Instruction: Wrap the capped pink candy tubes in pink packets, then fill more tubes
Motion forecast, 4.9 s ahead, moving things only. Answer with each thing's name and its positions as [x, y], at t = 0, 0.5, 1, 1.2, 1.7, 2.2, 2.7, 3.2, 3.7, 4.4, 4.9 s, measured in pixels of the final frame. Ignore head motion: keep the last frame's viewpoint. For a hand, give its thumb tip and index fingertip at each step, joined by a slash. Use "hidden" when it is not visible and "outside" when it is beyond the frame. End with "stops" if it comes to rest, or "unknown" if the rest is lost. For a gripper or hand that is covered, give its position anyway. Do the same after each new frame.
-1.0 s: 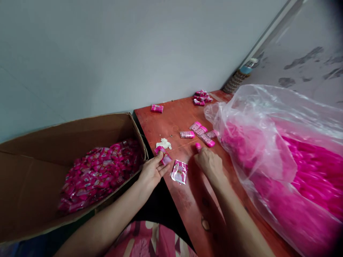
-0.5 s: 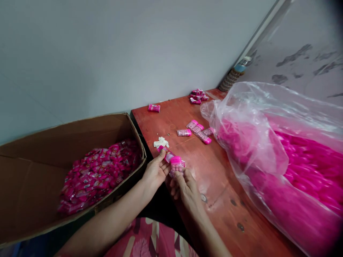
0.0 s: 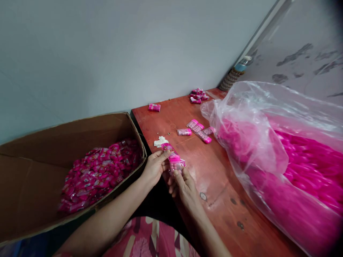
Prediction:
pink-capped candy tube: [175, 163] [177, 163] [177, 160] [177, 158] [176, 159] [141, 146] hidden hidden hidden hidden hidden
pink printed packet: [169, 151] [173, 150] [174, 149] [174, 148] [174, 154] [141, 146] hidden hidden hidden hidden hidden
pink-capped candy tube: [204, 136] [204, 136] [204, 136] [204, 136] [204, 136] [204, 136] [204, 136] [204, 136] [203, 135] [192, 145] [179, 162]
pink printed packet: hidden hidden hidden hidden hidden [179, 167] [181, 168] [183, 160] [176, 164] [165, 149] [171, 151]
left hand: [171, 151]/[171, 152] [178, 155]/[177, 161] [180, 157]/[178, 161] [180, 157]/[178, 163] [179, 161]/[179, 168] [171, 160]/[169, 151] [180, 167]/[183, 163] [182, 163]/[181, 153] [179, 161]/[177, 165] [164, 147]/[164, 148] [170, 148]/[170, 151]
right hand: [175, 170]/[174, 173] [178, 169]/[175, 173] [177, 168]/[175, 172] [177, 167]/[174, 171] [180, 167]/[181, 163] [196, 160]/[195, 163] [190, 165]/[189, 169] [188, 161]/[191, 156] [205, 140]/[206, 136] [192, 150]/[196, 153] [177, 165]/[177, 170]

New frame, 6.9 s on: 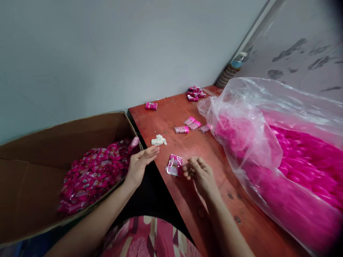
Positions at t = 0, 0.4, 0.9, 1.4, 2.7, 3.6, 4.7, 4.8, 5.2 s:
pink-capped candy tube: [182, 130] [182, 130] [182, 130] [182, 130] [174, 158] [173, 152] hidden hidden hidden
pink printed packet: [174, 165] [176, 165] [177, 163] [170, 162] [163, 146] [171, 146] hidden hidden hidden
left hand: [154, 152]/[161, 148] [176, 165]/[178, 160] [176, 164]/[181, 162] [173, 158]/[171, 166] [162, 145]/[164, 146] [177, 152]/[175, 161] [176, 169]/[175, 154] [177, 167]/[179, 160] [177, 166]/[181, 161]
right hand: [190, 160]/[188, 163] [191, 164]/[189, 169] [183, 163]/[186, 158] [180, 143]/[181, 143] [172, 160]/[172, 165] [173, 160]/[171, 168] [195, 156]/[193, 160] [193, 160]/[192, 165] [185, 161]/[187, 158]

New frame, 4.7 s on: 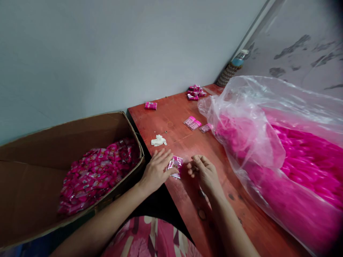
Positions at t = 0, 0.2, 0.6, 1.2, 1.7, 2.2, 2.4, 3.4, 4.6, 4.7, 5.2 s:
pink-capped candy tube: [205, 128] [205, 128] [205, 128] [204, 127] [205, 138] [195, 153] [188, 161] [176, 160] [176, 161] [174, 161] [156, 150]
pink printed packet: [175, 166] [176, 165] [179, 163] [177, 161] [170, 154] [166, 154] [163, 153] [171, 150] [174, 156] [172, 157] [155, 150]
left hand: [175, 170]/[174, 155] [177, 168]/[178, 160] [177, 166]/[181, 161] [180, 159]/[177, 167] [171, 151]/[170, 154] [165, 149]/[164, 150] [162, 148]/[161, 150] [176, 155]/[174, 161] [180, 164]/[178, 168] [178, 163]/[178, 170] [159, 157]/[163, 157]
right hand: [195, 156]/[193, 160] [193, 161]/[192, 165] [184, 162]/[186, 158] [198, 127]/[201, 133] [205, 141]/[209, 141] [199, 156]/[201, 156] [189, 162]/[190, 166] [174, 168]/[176, 168] [179, 171]/[180, 168] [178, 172]/[179, 169] [179, 167]/[181, 165]

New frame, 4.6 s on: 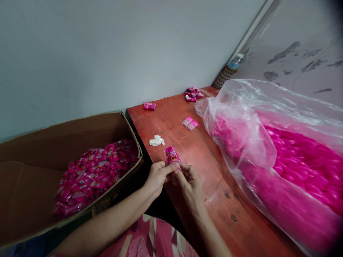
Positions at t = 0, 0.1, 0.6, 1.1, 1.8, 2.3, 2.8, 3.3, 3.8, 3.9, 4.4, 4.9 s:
pink-capped candy tube: [174, 160] [172, 160] [155, 150] hidden hidden hidden hidden hidden hidden hidden hidden hidden
pink printed packet: [171, 156] [170, 156] [153, 149] hidden hidden hidden hidden hidden hidden hidden hidden hidden
pink-capped candy tube: [192, 126] [192, 126] [192, 126] [192, 126] [192, 126] [194, 125] [191, 157] [180, 164] [180, 163] [180, 163] [179, 159] [176, 160]
pink printed packet: hidden hidden [172, 164] [175, 165] [175, 163] [162, 154] [164, 148] [173, 151] [176, 150] [175, 150] [177, 152] [176, 154]
left hand: [178, 163]/[176, 167] [176, 162]/[176, 169] [157, 156]/[161, 157] [174, 167]/[177, 161] [176, 162]/[176, 167] [165, 153]/[163, 158] [163, 147]/[164, 149] [173, 151]/[175, 158] [178, 154]/[178, 161] [178, 154]/[179, 163] [182, 160]/[181, 168] [179, 159]/[177, 164]
right hand: [176, 170]/[177, 167] [176, 171]/[176, 168] [177, 166]/[178, 164] [187, 167]/[185, 170] [182, 153]/[182, 150] [189, 127]/[194, 127] [188, 158]/[185, 163] [178, 166]/[175, 170] [177, 167]/[176, 168] [177, 166]/[176, 169] [176, 167]/[174, 171] [182, 168]/[182, 167]

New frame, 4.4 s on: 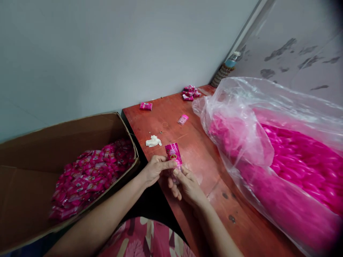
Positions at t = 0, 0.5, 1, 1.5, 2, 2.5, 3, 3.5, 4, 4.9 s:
pink-capped candy tube: [175, 160] [172, 162] [127, 147] hidden hidden hidden hidden hidden hidden hidden
pink printed packet: [173, 153] [171, 156] [127, 146] hidden hidden hidden hidden hidden hidden hidden
pink-capped candy tube: [183, 119] [183, 119] [183, 119] [183, 119] [183, 119] [183, 119] [183, 119] [183, 119] [181, 125] [172, 166]
pink printed packet: hidden hidden [169, 167] [171, 167] [170, 168] [169, 165] [161, 164] [157, 157] [152, 151] [166, 155]
left hand: [178, 162]/[177, 170] [175, 161]/[173, 166] [157, 159]/[158, 150] [171, 166]/[174, 163] [171, 168]/[173, 162] [168, 166]/[170, 161] [160, 157]/[164, 162] [160, 154]/[159, 159] [152, 146]/[152, 148] [169, 156]/[168, 161]
right hand: [172, 168]/[171, 172] [178, 170]/[178, 168] [190, 159]/[188, 162] [182, 163]/[181, 168] [176, 171]/[177, 173] [172, 165]/[180, 157] [173, 159]/[180, 155] [184, 124]/[187, 126] [178, 126]/[181, 132] [171, 174]/[172, 174]

